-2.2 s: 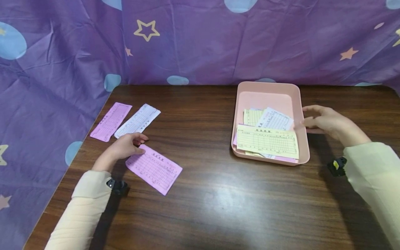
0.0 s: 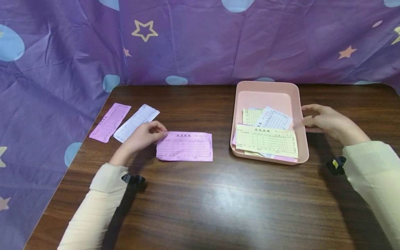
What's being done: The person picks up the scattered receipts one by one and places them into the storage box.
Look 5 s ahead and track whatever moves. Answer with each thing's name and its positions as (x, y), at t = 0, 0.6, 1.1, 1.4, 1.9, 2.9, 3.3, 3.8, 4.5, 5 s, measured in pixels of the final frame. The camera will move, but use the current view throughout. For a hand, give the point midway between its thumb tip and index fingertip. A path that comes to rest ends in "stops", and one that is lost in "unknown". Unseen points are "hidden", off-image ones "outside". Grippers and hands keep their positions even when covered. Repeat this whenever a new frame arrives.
pink paper receipt: (184, 147) (193, 132) (201, 119) (219, 117) (254, 121) (268, 135) (267, 137) stops
left hand: (173, 133) (178, 124) (183, 115) (199, 115) (234, 116) (253, 125) (254, 129) (253, 127) (255, 125) (233, 119)

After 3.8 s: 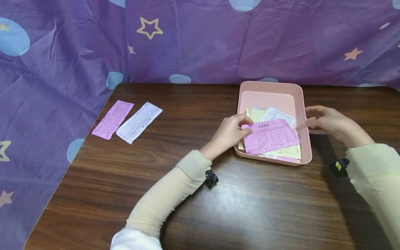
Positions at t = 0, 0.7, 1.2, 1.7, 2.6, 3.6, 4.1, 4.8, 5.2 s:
white paper receipt: (139, 122) (139, 122) (139, 122) (139, 122) (139, 122) (141, 122) (143, 121) (143, 121) (148, 122)
left hand: (257, 127) (258, 125) (236, 118) (191, 112) (133, 122) (130, 129) (134, 130) (135, 131) (137, 128)

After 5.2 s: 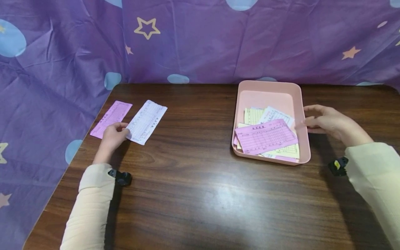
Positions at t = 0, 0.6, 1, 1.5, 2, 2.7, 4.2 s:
white paper receipt: (146, 122) (166, 113) (185, 111) (214, 113) (235, 117) (257, 122) (269, 130)
left hand: (135, 128) (157, 124) (174, 123) (199, 124) (218, 126) (238, 128) (254, 132)

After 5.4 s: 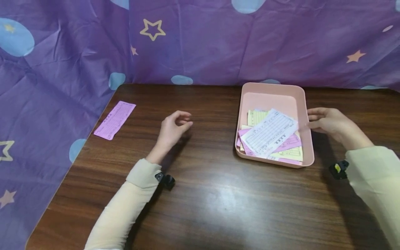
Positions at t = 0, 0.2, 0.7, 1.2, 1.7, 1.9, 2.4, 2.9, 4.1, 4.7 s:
pink paper receipt: (115, 120) (115, 120) (115, 120) (117, 119) (118, 120) (117, 120) (121, 121) (121, 121) (136, 118) (145, 109)
left hand: (198, 119) (180, 118) (146, 119) (118, 123) (112, 129) (113, 132) (115, 133) (114, 131) (124, 125) (132, 115)

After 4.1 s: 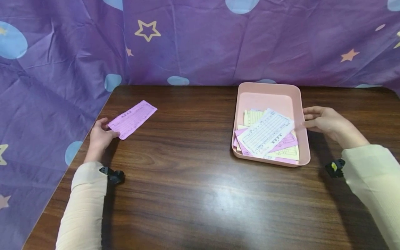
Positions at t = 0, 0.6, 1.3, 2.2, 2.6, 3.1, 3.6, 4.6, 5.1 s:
pink paper receipt: (132, 119) (141, 111) (154, 96) (203, 90) (224, 95) (248, 108) (263, 121) (266, 127) (265, 131)
left hand: (121, 126) (128, 116) (146, 106) (189, 102) (208, 106) (231, 115) (245, 124) stops

